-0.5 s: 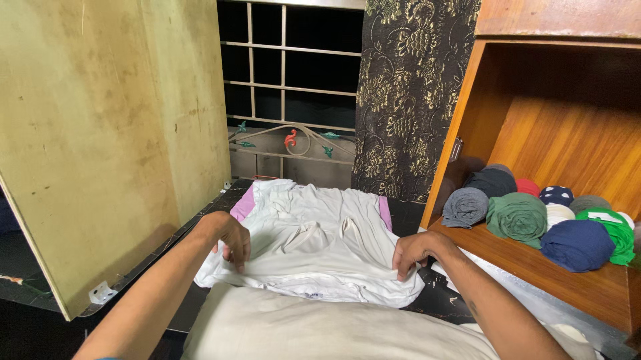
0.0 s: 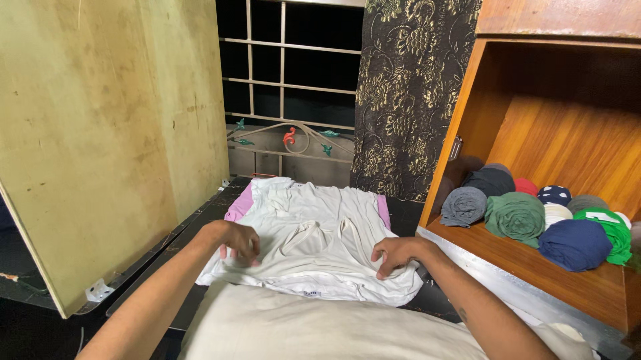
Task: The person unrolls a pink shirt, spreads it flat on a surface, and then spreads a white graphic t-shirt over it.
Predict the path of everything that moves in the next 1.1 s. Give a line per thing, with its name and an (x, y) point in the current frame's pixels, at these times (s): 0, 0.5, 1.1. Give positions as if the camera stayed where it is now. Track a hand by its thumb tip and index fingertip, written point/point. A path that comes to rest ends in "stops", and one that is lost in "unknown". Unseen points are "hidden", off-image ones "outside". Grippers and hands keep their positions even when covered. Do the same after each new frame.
left hand: (252, 265)/(254, 253) (235, 275)/(237, 270) (346, 246)/(351, 232)
right hand: (381, 276)/(378, 260) (397, 283)/(390, 276) (487, 215)/(491, 219)

